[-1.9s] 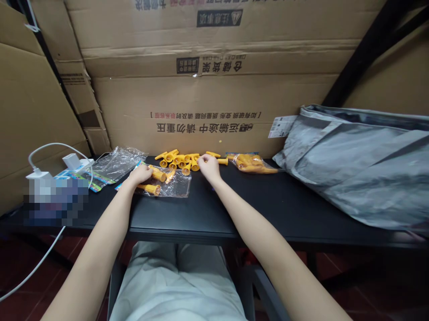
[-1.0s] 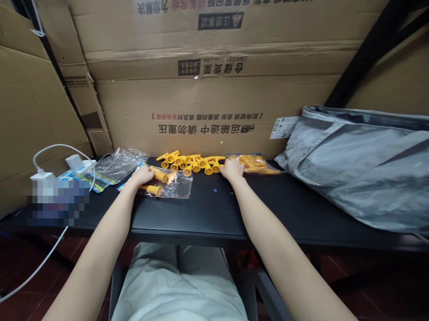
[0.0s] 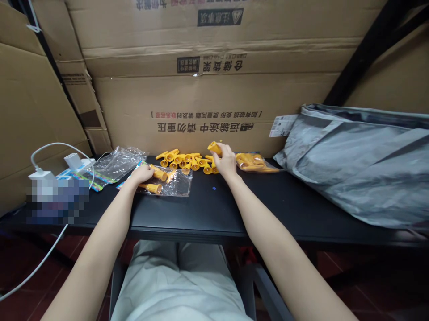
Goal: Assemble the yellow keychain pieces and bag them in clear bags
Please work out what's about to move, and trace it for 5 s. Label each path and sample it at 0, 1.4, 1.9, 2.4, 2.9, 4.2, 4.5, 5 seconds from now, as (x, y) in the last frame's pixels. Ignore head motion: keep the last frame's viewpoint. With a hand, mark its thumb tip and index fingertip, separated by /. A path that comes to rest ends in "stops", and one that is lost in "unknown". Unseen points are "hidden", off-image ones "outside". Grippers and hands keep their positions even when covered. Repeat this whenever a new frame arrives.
yellow plastic keychain piece: (217, 149) (182, 175) (175, 180) (171, 182) (173, 184) (169, 182) stops
right hand: (214, 152)/(214, 144) (190, 179)/(187, 177) (175, 184)/(172, 181) (173, 185)/(176, 187) (176, 179)/(176, 179) (217, 163)/(213, 162) (221, 170)/(213, 167) (219, 172)/(214, 171)

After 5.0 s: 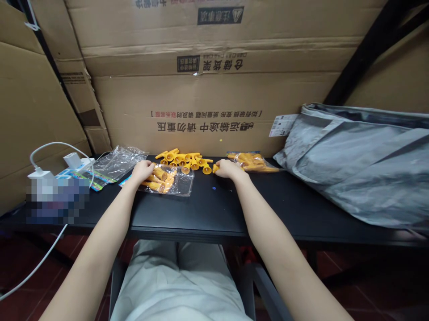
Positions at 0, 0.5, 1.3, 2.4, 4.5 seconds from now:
yellow plastic keychain piece: (217, 168) (196, 181) (180, 184) (174, 188) (171, 189)
right hand: (219, 172)/(214, 170) (197, 187)/(190, 187) (178, 187)/(171, 185) (174, 185)/(173, 181) (178, 185)/(174, 179)

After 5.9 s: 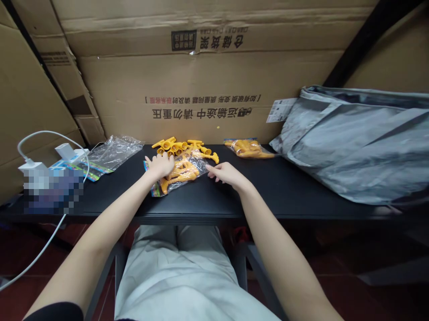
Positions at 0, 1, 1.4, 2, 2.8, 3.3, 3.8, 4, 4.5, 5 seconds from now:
clear plastic bag with colorful header: (178, 173) (195, 175) (196, 170) (193, 173) (192, 173) (189, 177) (191, 180) stops
left hand: (171, 155)/(168, 158) (191, 150)/(189, 154) (187, 149)/(186, 149) (177, 151)/(177, 147) (173, 158)/(174, 157) (170, 158)/(175, 159) (175, 154)/(179, 157) (175, 153)/(180, 156) (179, 151)/(180, 157) unknown

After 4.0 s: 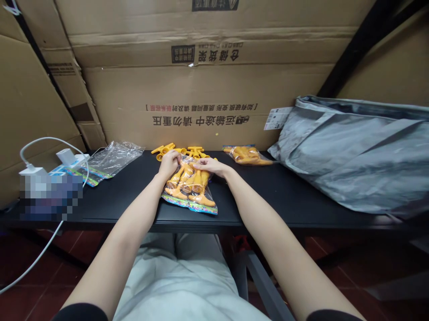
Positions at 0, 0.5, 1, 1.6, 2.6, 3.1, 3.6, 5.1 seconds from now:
clear plastic bag with colorful header: (190, 187) (190, 188) (190, 187) (193, 178) (254, 145) (251, 150) stops
right hand: (192, 166)/(197, 168) (190, 166)/(191, 169) (193, 164)/(193, 165) (202, 159)/(198, 160) (265, 143)/(259, 139) (260, 146)/(259, 144) (252, 148)/(274, 146) (199, 164)/(196, 158)

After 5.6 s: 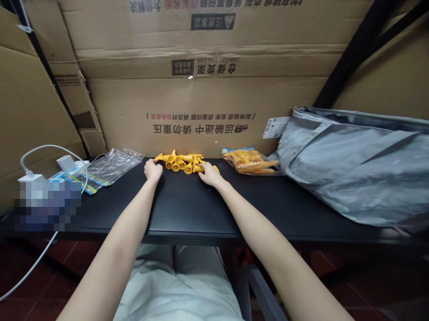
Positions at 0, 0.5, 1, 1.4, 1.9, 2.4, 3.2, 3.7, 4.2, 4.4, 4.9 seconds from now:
clear plastic bag with colorful header: (113, 166) (110, 168) (110, 167) (123, 166) (129, 167) (131, 168) (132, 169) (134, 171) (136, 171) stops
yellow plastic keychain piece: (213, 169) (213, 169) (213, 169) (213, 169) (213, 180) (213, 172) (173, 174) (171, 172) (169, 180) stops
left hand: (158, 167)/(158, 162) (136, 172)/(132, 169) (133, 167)/(132, 159) (142, 165)/(144, 156) (148, 174)/(150, 179) (151, 172)/(150, 177) (157, 178)/(153, 180) (159, 181)/(155, 183) (161, 179)/(156, 181) stops
right hand: (199, 173)/(197, 167) (198, 174)/(197, 166) (198, 174)/(197, 166) (201, 170)/(198, 168) (210, 174)/(209, 172) (210, 176)/(217, 172) (181, 177)/(181, 174) (179, 175)/(178, 169) (174, 182)/(172, 176) (170, 183)/(168, 177) (167, 184)/(166, 179)

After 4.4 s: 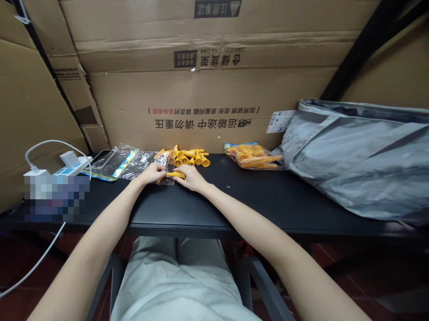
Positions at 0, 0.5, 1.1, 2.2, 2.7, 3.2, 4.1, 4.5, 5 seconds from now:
clear plastic bag with colorful header: (140, 165) (142, 165) (144, 169) (168, 159) (175, 162) (181, 163) (177, 169) (175, 170) (166, 172)
yellow plastic keychain piece: (173, 175) (174, 176) (168, 178) (172, 166) (172, 167) (171, 168) (163, 177) (162, 178) (155, 181)
left hand: (164, 174)/(160, 177) (167, 173)/(162, 176) (130, 167)/(119, 162) (146, 157)/(148, 150) (155, 162)/(156, 154) (156, 165)/(157, 156) (155, 167)/(156, 161) (160, 167)/(159, 160) (146, 164)/(144, 151)
right hand: (173, 178)/(171, 172) (170, 179)/(169, 174) (175, 183)/(176, 178) (179, 172)/(182, 171) (177, 174)/(178, 166) (178, 176)/(177, 167) (173, 184)/(170, 174) (173, 184)/(168, 180) (176, 183)/(170, 183)

